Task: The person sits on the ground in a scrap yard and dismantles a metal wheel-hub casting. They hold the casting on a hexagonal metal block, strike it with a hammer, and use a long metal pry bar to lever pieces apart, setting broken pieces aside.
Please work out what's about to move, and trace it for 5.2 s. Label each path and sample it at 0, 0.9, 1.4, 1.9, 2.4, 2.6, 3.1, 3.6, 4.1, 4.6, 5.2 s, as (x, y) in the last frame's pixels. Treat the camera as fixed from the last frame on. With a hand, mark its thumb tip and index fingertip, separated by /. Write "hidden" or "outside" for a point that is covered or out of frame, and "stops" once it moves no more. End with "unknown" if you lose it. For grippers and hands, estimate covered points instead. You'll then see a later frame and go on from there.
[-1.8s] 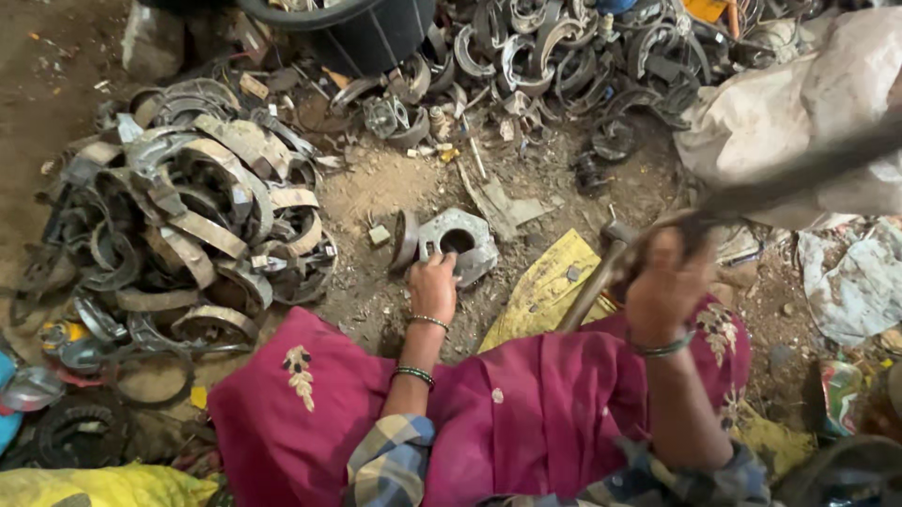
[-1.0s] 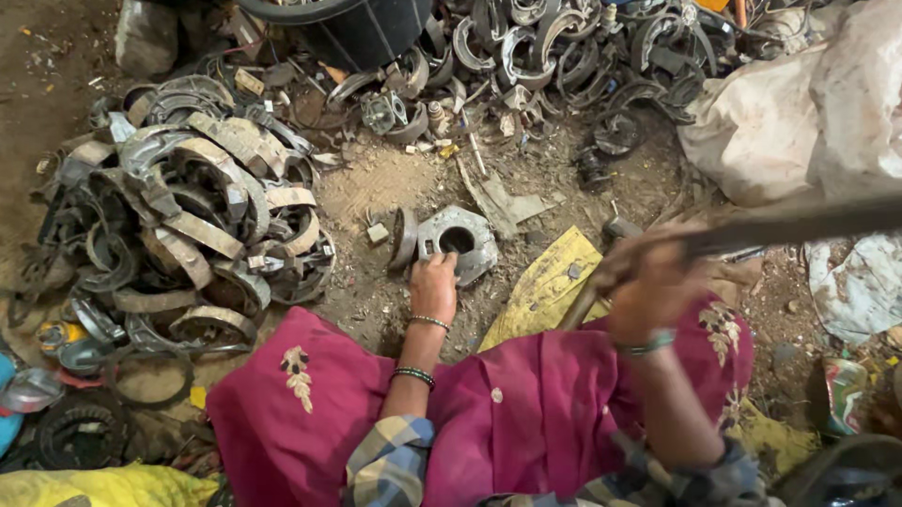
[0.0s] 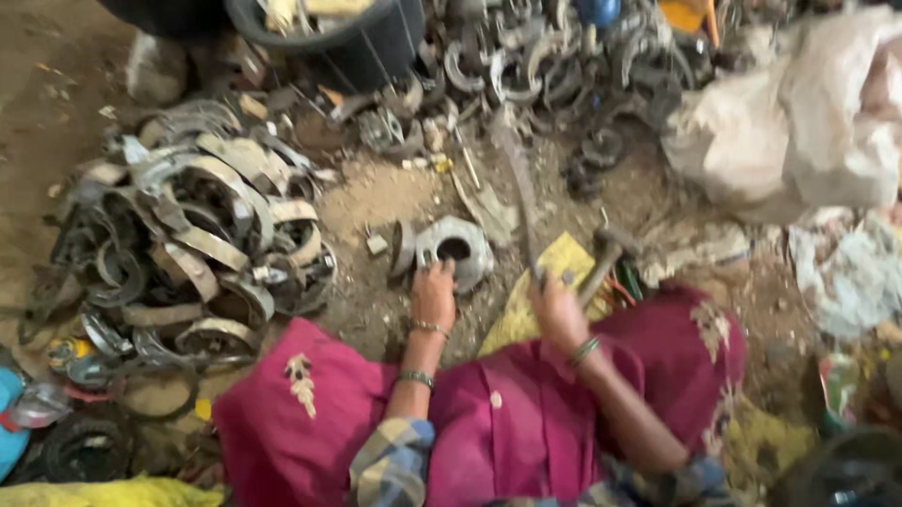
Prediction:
long curved metal blade: (523, 197) (787, 181) (604, 135) (496, 216) (526, 212) (524, 214) (483, 238) (737, 204) (764, 160) (562, 163) (529, 194)
right hand: (529, 286)/(542, 283) (669, 215)/(664, 214) (570, 249)/(581, 245) (523, 303)/(538, 300) (543, 290)/(561, 260) (535, 296)/(546, 282) (520, 286)/(529, 280) (571, 261)/(580, 254) (596, 239)/(607, 238) (548, 269)/(560, 258) (534, 284)/(543, 278)

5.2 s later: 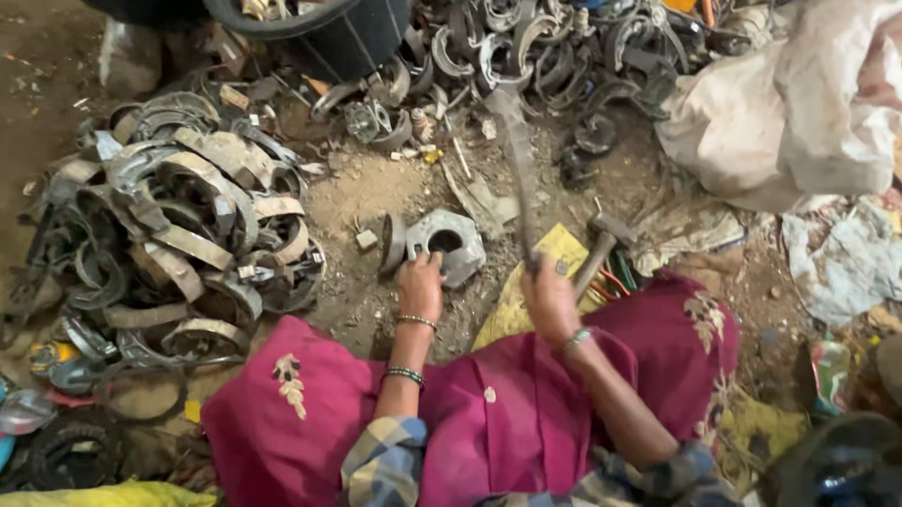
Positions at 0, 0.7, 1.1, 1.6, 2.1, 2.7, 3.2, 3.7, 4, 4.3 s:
long curved metal blade: (521, 183) (505, 201) (507, 243) (500, 250) (478, 233) (600, 232) (754, 190) (584, 158) (715, 214) (558, 183)
right hand: (527, 276)/(536, 269) (516, 287)/(529, 282) (509, 306)/(518, 311) (503, 310)/(510, 301) (515, 304)/(522, 291) (549, 258)/(554, 253) (599, 234)/(611, 224) (556, 262)/(565, 255) (569, 259)/(572, 253) (547, 269)/(561, 256)

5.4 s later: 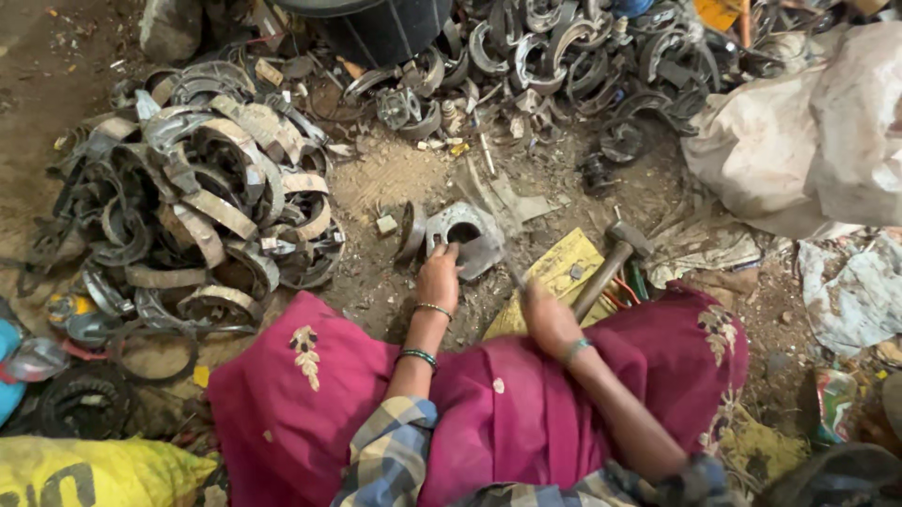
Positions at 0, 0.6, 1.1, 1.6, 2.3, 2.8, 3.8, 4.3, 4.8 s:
long curved metal blade: (496, 232) (532, 249) (529, 250) (530, 256) (529, 254) (529, 251) (614, 204) (591, 229) (525, 253)
left hand: (451, 263)/(453, 246) (473, 278)/(467, 237) (503, 273)/(489, 238) (488, 251)/(465, 216) (453, 237)/(450, 233) (468, 242)/(465, 244) (478, 244)/(477, 246) (464, 238)/(468, 242) (459, 238)/(463, 243)
right hand: (533, 288)/(542, 282) (525, 300)/(534, 304) (520, 306)/(533, 303) (521, 311)/(534, 307) (522, 311)/(534, 308) (527, 310)/(532, 307) (577, 316)/(595, 285) (575, 308)/(589, 287) (542, 325)/(548, 306)

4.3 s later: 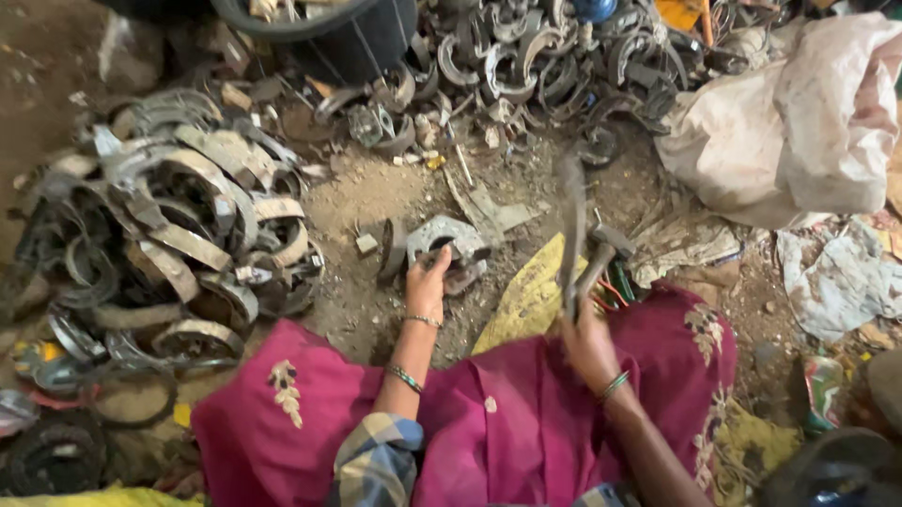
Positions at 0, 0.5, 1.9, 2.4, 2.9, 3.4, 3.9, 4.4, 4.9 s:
long curved metal blade: (572, 232) (510, 260) (519, 229) (504, 243) (563, 246) (781, 292) (647, 188) (510, 235) (509, 254)
left hand: (447, 249)/(451, 253) (443, 250)/(447, 254) (466, 259)/(463, 262) (473, 256)/(468, 260) (471, 255)/(466, 260) (474, 257)/(468, 261) (464, 254)/(462, 261) (466, 256)/(463, 261) (459, 250)/(456, 259)
right hand: (563, 312)/(575, 290) (531, 331)/(536, 312) (538, 324)/(545, 301) (531, 316)/(541, 304) (554, 306)/(557, 304) (616, 291)/(624, 287) (601, 289)/(610, 281) (539, 321)/(548, 305) (540, 317)/(547, 314)

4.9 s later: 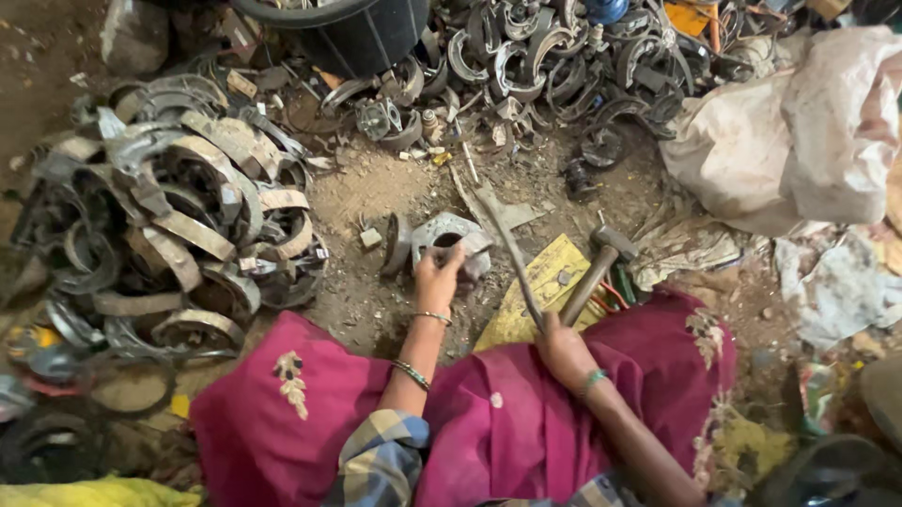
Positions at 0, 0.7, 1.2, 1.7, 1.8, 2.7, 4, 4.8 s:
long curved metal blade: (512, 253) (509, 253) (522, 249) (478, 238) (487, 229) (487, 239) (488, 227) (555, 217)
left hand: (461, 248)/(458, 256) (450, 247)/(444, 249) (480, 272)/(467, 259) (472, 291)/(464, 277) (473, 292)/(466, 281) (460, 288)/(460, 279) (457, 281)/(456, 281) (456, 285)/(455, 287)
right hand: (540, 317)/(547, 315) (530, 327)/(539, 314) (524, 313)/(530, 312) (501, 306)/(514, 297) (501, 310)/(514, 298) (504, 313)/(516, 299) (508, 306)/(517, 298) (518, 297)/(528, 292)

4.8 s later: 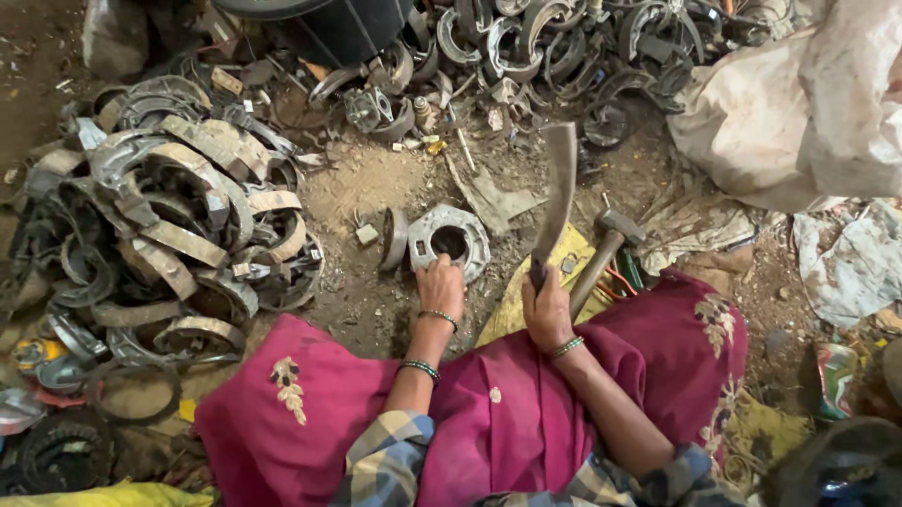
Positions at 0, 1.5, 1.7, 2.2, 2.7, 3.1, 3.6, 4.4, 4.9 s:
long curved metal blade: (558, 200) (493, 217) (493, 220) (485, 232) (490, 217) (482, 231) (493, 210) (496, 217) (489, 218)
curved metal brake shoe casting: (467, 242) (460, 255) (460, 258) (445, 240) (452, 241) (451, 240) (448, 243) (448, 228) (452, 227)
left hand: (460, 273)/(459, 276) (460, 269)/(454, 258) (448, 250)/(453, 252) (425, 262)/(416, 237) (425, 253)/(431, 230) (428, 249)/(431, 228) (424, 249)/(427, 232) (429, 244)/(422, 238) (439, 251)/(424, 236)
right hand: (523, 284)/(533, 279) (507, 294)/(519, 285) (506, 296)/(518, 289) (501, 299)/(514, 292) (507, 298)/(518, 289) (510, 303)/(520, 289) (513, 296)/(525, 283) (508, 294)/(519, 290) (504, 292)/(516, 285)

